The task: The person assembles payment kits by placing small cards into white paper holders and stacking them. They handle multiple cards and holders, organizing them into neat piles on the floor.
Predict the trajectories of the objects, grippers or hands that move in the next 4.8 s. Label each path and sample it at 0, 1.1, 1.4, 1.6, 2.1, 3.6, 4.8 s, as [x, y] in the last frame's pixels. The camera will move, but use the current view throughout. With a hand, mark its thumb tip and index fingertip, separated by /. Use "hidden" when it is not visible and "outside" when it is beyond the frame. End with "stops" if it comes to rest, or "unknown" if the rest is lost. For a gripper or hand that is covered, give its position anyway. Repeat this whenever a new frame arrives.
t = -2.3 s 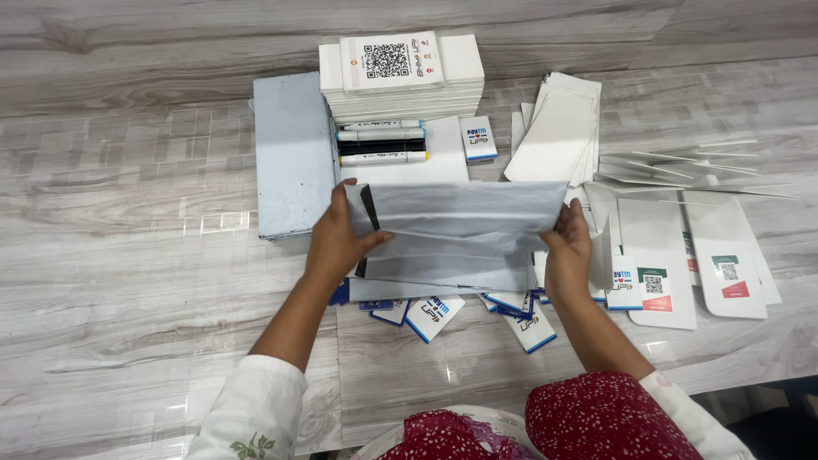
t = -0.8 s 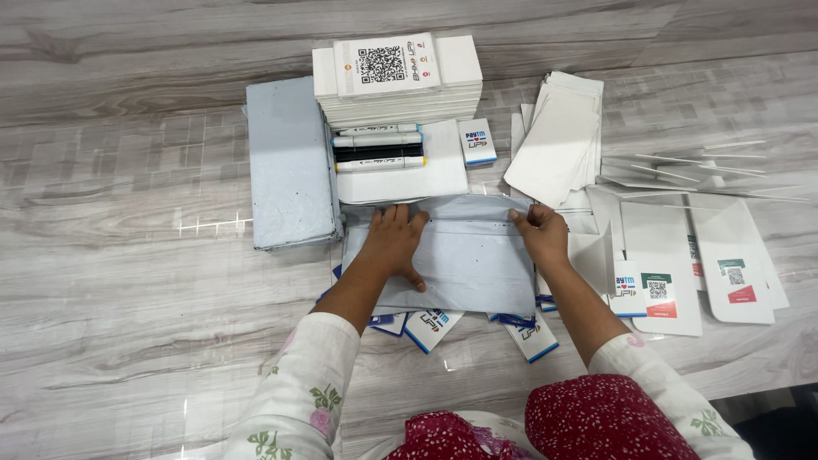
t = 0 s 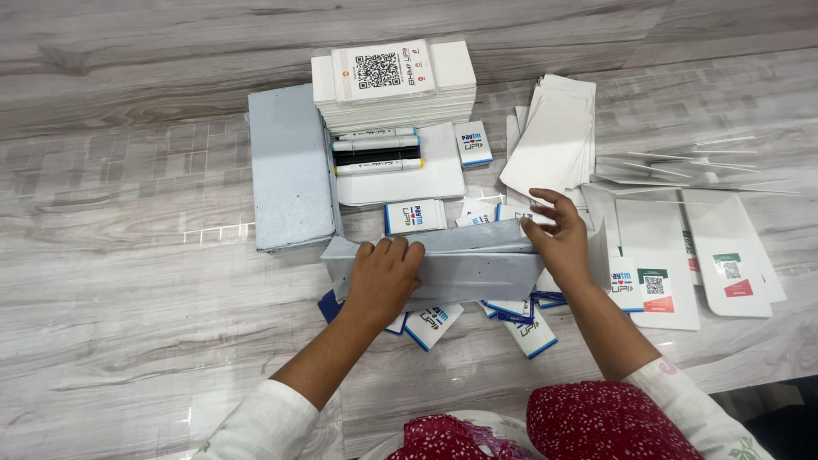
grey plastic mailer envelope: [441, 243] [426, 210] [336, 188] [310, 197] [269, 155] [286, 156] hidden
grey plastic mailer envelope: [454, 279] [454, 279] [454, 279] [454, 279] [454, 279] [427, 239] [267, 150]
left hand: [418, 286]/[416, 255] [394, 237]/[385, 225] [305, 217]/[294, 206] [274, 218]/[268, 206] [248, 183]/[231, 178] [409, 275]/[419, 253] [238, 173]/[229, 162]
right hand: [525, 222]/[533, 198] [433, 235]/[437, 221] [358, 248]/[368, 225] [343, 259]/[347, 234] [335, 286]/[325, 233] [491, 275]/[500, 239] [334, 294]/[332, 238]

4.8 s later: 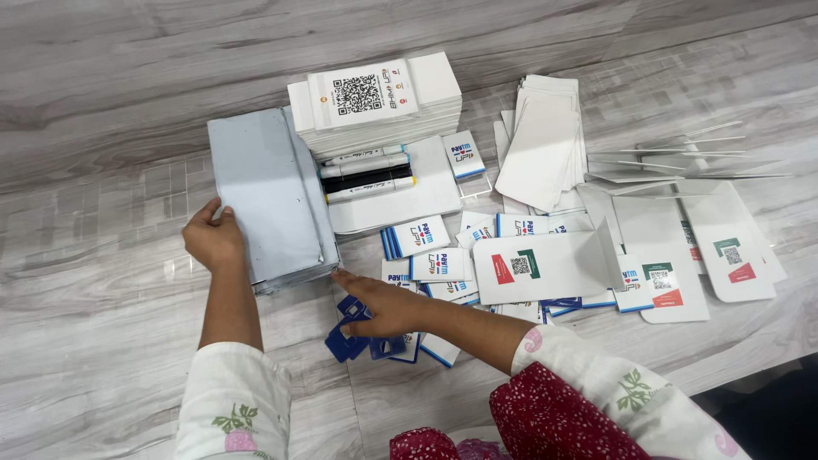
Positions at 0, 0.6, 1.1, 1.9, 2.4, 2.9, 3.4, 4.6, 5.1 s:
grey plastic mailer envelope: [265, 195] [278, 189] [292, 229] stops
stack of BHIM UPI QR cards: [362, 93] [362, 93] [358, 91] [441, 209] [456, 220] [265, 150] [270, 147] [276, 151] [276, 151]
left hand: [229, 214]/[218, 204] [256, 201]/[236, 191] [348, 132]/[358, 101] [426, 219]/[388, 176] [431, 243]/[412, 207] [254, 180]/[250, 173] [253, 163]/[248, 162] [355, 226]/[341, 191] [476, 294]/[444, 249]
right hand: [346, 331]/[337, 272] [350, 307]/[342, 249] [407, 204]/[416, 171] [462, 208]/[458, 197] [468, 226]/[462, 214] [367, 279]/[352, 233] [358, 308]/[335, 268] [420, 286]/[406, 243] [518, 270]/[531, 233]

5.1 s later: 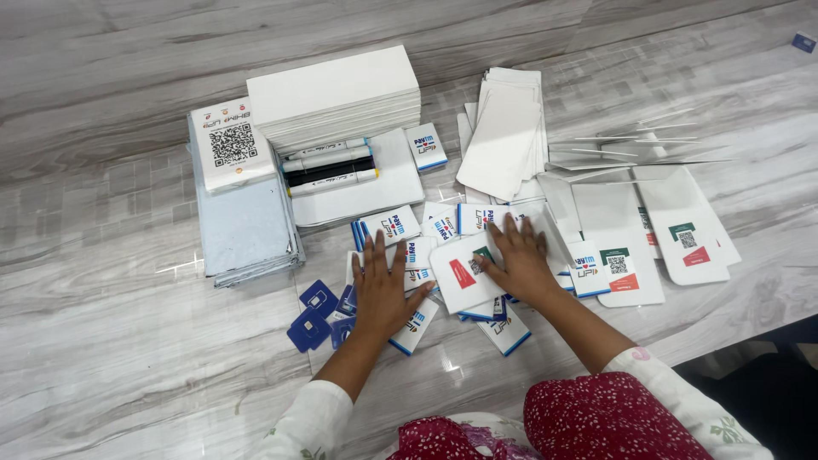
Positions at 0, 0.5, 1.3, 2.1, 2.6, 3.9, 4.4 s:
white L-shaped QR stand: [492, 264] [520, 256] [439, 247] [404, 256] [408, 265] [426, 264] [441, 244]
white L-shaped QR stand: [615, 243] [615, 243] [569, 212] [463, 248] [472, 235] [473, 209] hidden
white L-shaped QR stand: hidden hidden [523, 190] [500, 152] stops
left hand: [434, 285]/[402, 241] [496, 300]/[468, 230] [417, 257]/[397, 248] [384, 258]/[365, 241] [383, 274]/[368, 251] [404, 261]/[388, 249] [392, 267]/[416, 230]
right hand: [477, 260]/[490, 223] [621, 198]/[607, 161] [593, 151]/[557, 133] [492, 217]/[523, 204] [493, 233]/[508, 243] [490, 213]/[482, 197] [471, 260]/[467, 203]

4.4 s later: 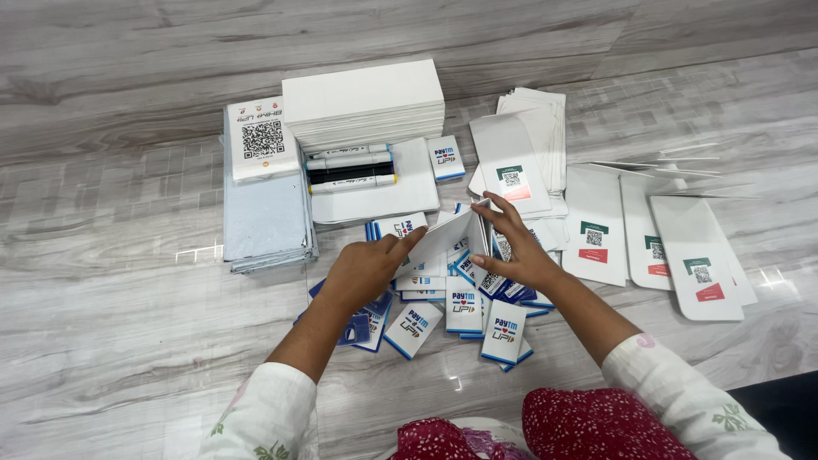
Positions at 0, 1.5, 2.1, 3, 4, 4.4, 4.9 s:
white L-shaped QR stand: [441, 240] [442, 232] [416, 236] [409, 242] [457, 207] [473, 214] [488, 185]
pile of white paper envelopes: [539, 128] [553, 120] [549, 135] [575, 169] [581, 179] stops
left hand: [395, 262]/[421, 228] [404, 262]/[416, 221] [398, 263]/[390, 213] [394, 268]/[385, 218] [434, 225]/[407, 212] [441, 217]/[433, 205] [436, 173]/[443, 178]
right hand: [472, 262]/[473, 208] [516, 126]/[508, 102] [535, 186]/[527, 157] [503, 174]/[521, 133] [489, 229]/[513, 137] [545, 137]/[527, 126] [536, 157]/[544, 145]

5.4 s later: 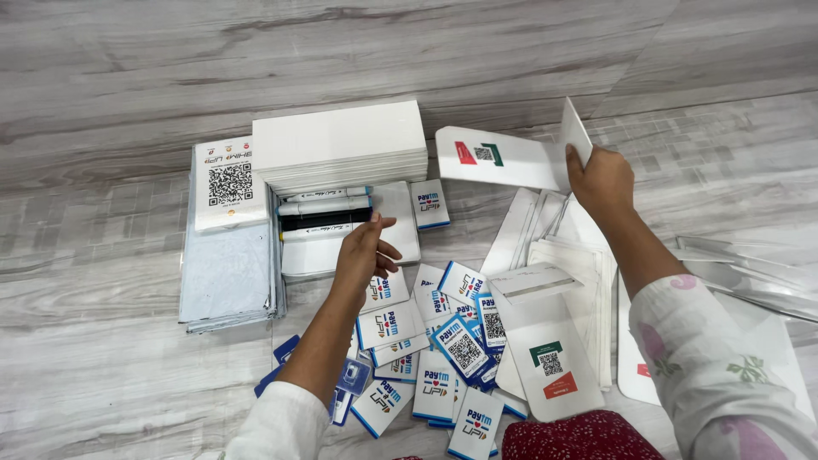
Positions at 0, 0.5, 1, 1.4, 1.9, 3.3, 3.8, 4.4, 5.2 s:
white L-shaped QR stand: [509, 158] [487, 154] [505, 157] [494, 157] stops
white L-shaped QR stand: [546, 345] [546, 345] [546, 345] [546, 345] [538, 334] [441, 311] [427, 309] [361, 338] [331, 362]
white L-shaped QR stand: [642, 321] [642, 321] [642, 321] [642, 321] [642, 321] [642, 321] [648, 315] [468, 388] [403, 404]
white L-shaped QR stand: hidden hidden hidden hidden hidden [694, 339] [700, 311] [625, 318] [493, 331]
left hand: [376, 214]/[396, 223] [388, 236]/[400, 244] [418, 259]/[416, 256] [432, 269]/[427, 260] [431, 308]/[426, 293] [435, 313]/[433, 309] [419, 312]/[419, 307] [344, 333]/[354, 335] [314, 343]/[326, 314]
right hand: [567, 146]/[583, 164] [539, 154]/[550, 131] [564, 153]/[577, 131] [548, 164]/[579, 127] [532, 300]/[531, 272] [685, 293]/[701, 247] [700, 220]/[700, 209] [475, 277]/[440, 271] [469, 258]/[485, 251]

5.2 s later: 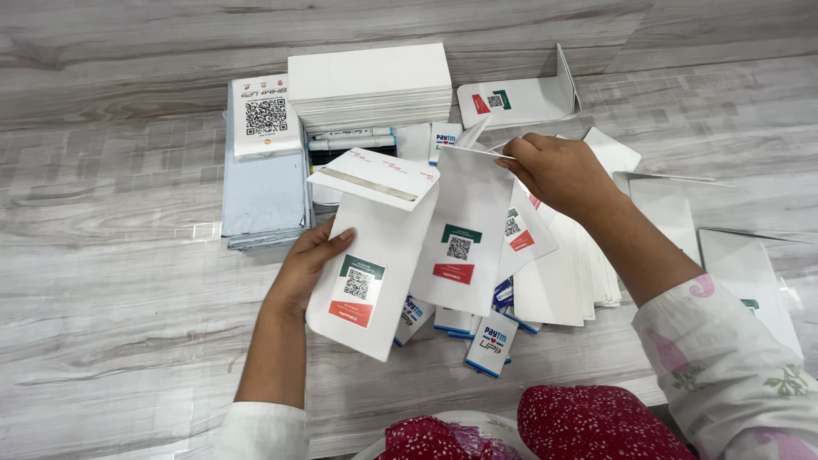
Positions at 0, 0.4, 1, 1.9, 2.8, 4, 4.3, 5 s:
white L-shaped QR stand: [368, 262] [408, 252] [379, 255] [456, 230] [465, 220] [502, 30] [530, 63] [546, 75]
white L-shaped QR stand: [464, 230] [457, 252] [424, 251] hidden hidden hidden hidden hidden
white L-shaped QR stand: [521, 233] [521, 233] [463, 229] [464, 249] hidden hidden hidden hidden
left hand: [355, 237]/[364, 218] [393, 225]/[387, 216] [365, 235]/[355, 224] [424, 249]/[440, 226] [416, 236]/[438, 205] [463, 25]/[451, 13] [496, 46]/[479, 36] [521, 114]/[514, 73]
right hand: [502, 163]/[517, 157] [457, 180]/[468, 169] [456, 171]/[461, 163] [477, 269]/[476, 193] [473, 275]/[499, 190] [579, 94]/[618, 58] [591, 97]/[600, 76] [585, 83]/[598, 95]

